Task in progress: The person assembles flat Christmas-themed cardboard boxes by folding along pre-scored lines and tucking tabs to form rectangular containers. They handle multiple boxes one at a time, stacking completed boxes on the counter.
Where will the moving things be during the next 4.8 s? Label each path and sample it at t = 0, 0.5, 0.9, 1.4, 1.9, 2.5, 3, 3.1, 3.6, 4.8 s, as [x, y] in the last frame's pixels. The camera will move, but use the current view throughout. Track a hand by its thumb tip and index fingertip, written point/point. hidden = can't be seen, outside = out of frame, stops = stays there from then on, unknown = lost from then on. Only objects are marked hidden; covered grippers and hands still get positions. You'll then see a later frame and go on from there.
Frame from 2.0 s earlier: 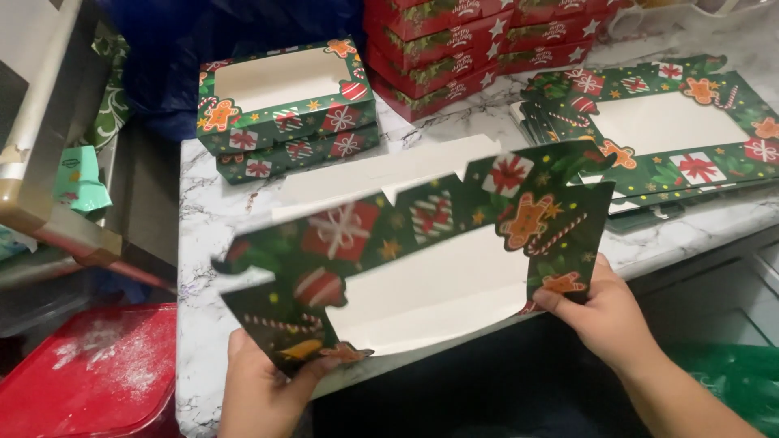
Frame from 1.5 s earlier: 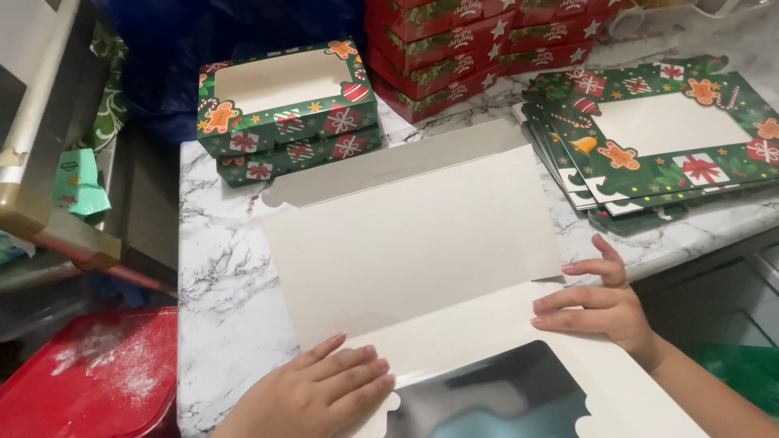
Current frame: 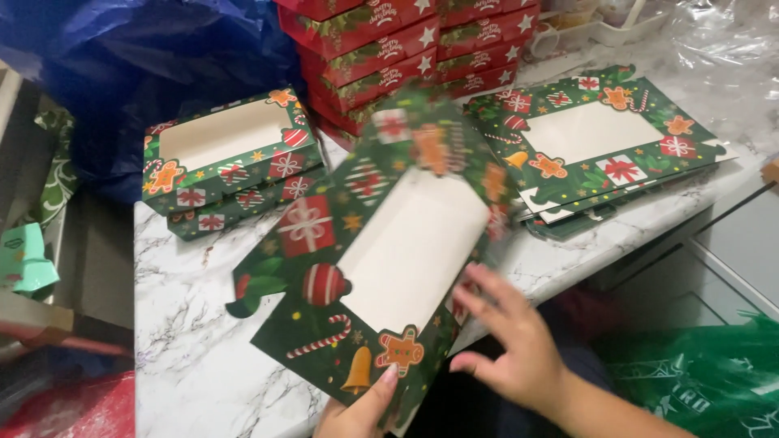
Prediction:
green Christmas cardboard box with window: [389, 255] [406, 275] [414, 299] [368, 299] [393, 297] [393, 292] [369, 308] [367, 306] [414, 273] [388, 241]
right hand: [469, 334]/[482, 262] [471, 370]/[492, 270] [467, 397]/[491, 245] [478, 400]/[465, 265] [464, 380]/[456, 275] [459, 366]/[480, 260] [444, 345]/[448, 278] [442, 333]/[455, 267] [539, 229]/[503, 186] [492, 264]/[499, 260]

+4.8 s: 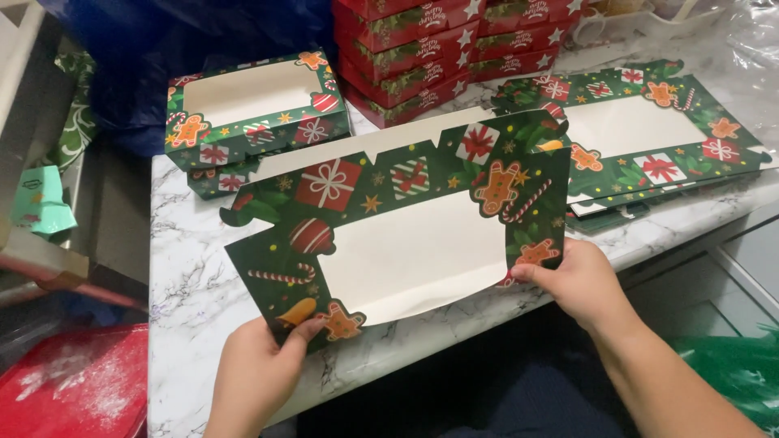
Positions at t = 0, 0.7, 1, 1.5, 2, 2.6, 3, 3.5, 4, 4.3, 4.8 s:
green Christmas cardboard box with window: [408, 237] [435, 265] [427, 245] [444, 269] [456, 275] [429, 237] [420, 228] [422, 233] [424, 217] [426, 211] [425, 224]
left hand: [315, 319]/[317, 327] [364, 392]/[394, 355] [357, 338]/[368, 325] [316, 383]/[406, 353] [441, 348]/[471, 336] [329, 276]/[381, 270] [343, 316]/[336, 294] [347, 310]/[320, 302] [452, 346]/[439, 280] [466, 350]/[437, 278] [463, 357]/[433, 284]
right hand: [513, 271]/[520, 267] [541, 284]/[542, 283] [538, 278]/[547, 270] [552, 282]/[552, 285] [556, 289]/[554, 284] [532, 273]/[542, 260] [527, 264]/[536, 252] [518, 263]/[562, 219] [514, 257]/[557, 216] [514, 259]/[573, 200] [439, 361]/[441, 283]

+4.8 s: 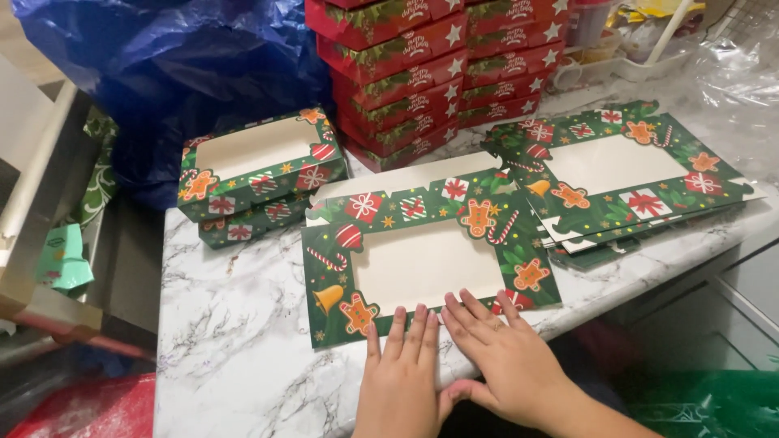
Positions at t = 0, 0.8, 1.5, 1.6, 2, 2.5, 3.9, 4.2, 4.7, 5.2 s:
green Christmas cardboard box with window: [424, 255] [414, 279] [407, 285] [412, 285] [448, 269] [506, 244] [501, 254] [488, 266] [489, 272] [456, 236]
left hand: [468, 385]/[433, 313] [434, 400]/[397, 341] [412, 391]/[422, 361] [413, 394]/[425, 362] [437, 375]/[433, 367] [432, 430]/[432, 409] [449, 424]/[463, 375] [418, 406]/[421, 360] [446, 396]/[451, 405] [439, 385]/[446, 368]
right hand: [443, 390]/[441, 312] [474, 372]/[468, 321] [512, 275]/[541, 214] [515, 276]/[535, 227] unknown

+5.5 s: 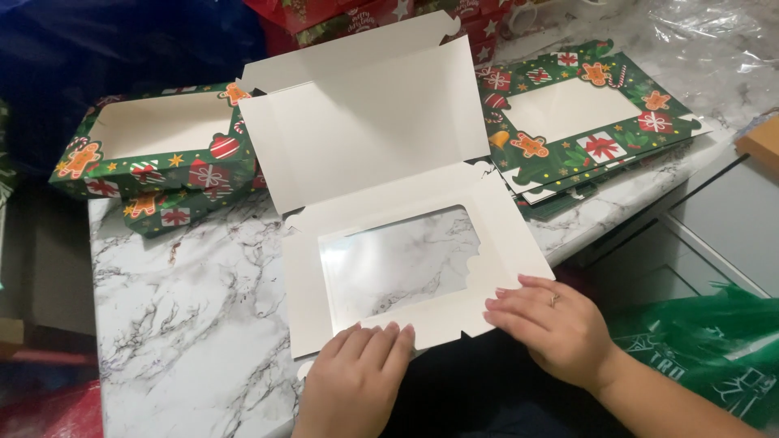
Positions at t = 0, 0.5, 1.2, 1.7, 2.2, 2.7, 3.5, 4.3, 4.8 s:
green Christmas cardboard box with window: [383, 201] [377, 188] [366, 223] [323, 306] [258, 320] [249, 313] [276, 314] [364, 279] [377, 227]
left hand: [393, 343]/[404, 333] [390, 292]/[399, 274] [428, 387]/[428, 328] [396, 422]/[389, 389] [363, 388]/[371, 391] [346, 359]/[354, 322] [307, 416]/[314, 385] [347, 354]/[342, 338] [350, 338]/[363, 356]
right hand: [517, 316]/[488, 314] [486, 259]/[459, 253] [481, 329]/[461, 314] [495, 309]/[495, 308] [450, 383]/[416, 351] [410, 315]/[379, 303] [405, 350]/[398, 354] [405, 366]/[413, 368] [441, 331]/[411, 333]

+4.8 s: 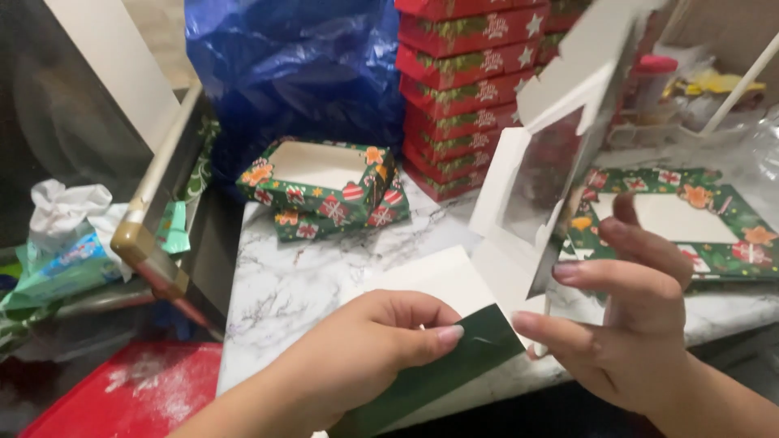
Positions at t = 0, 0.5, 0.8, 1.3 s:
green Christmas cardboard box with window: [505, 249] [471, 241] [447, 258] [569, 258]
left hand: [460, 331]/[467, 347] [477, 340]/[475, 353] [475, 363]/[510, 348] [498, 367]/[483, 378]
right hand: [546, 329]/[521, 327] [557, 363]/[500, 331] [526, 355]/[510, 341] [540, 337]/[540, 365]

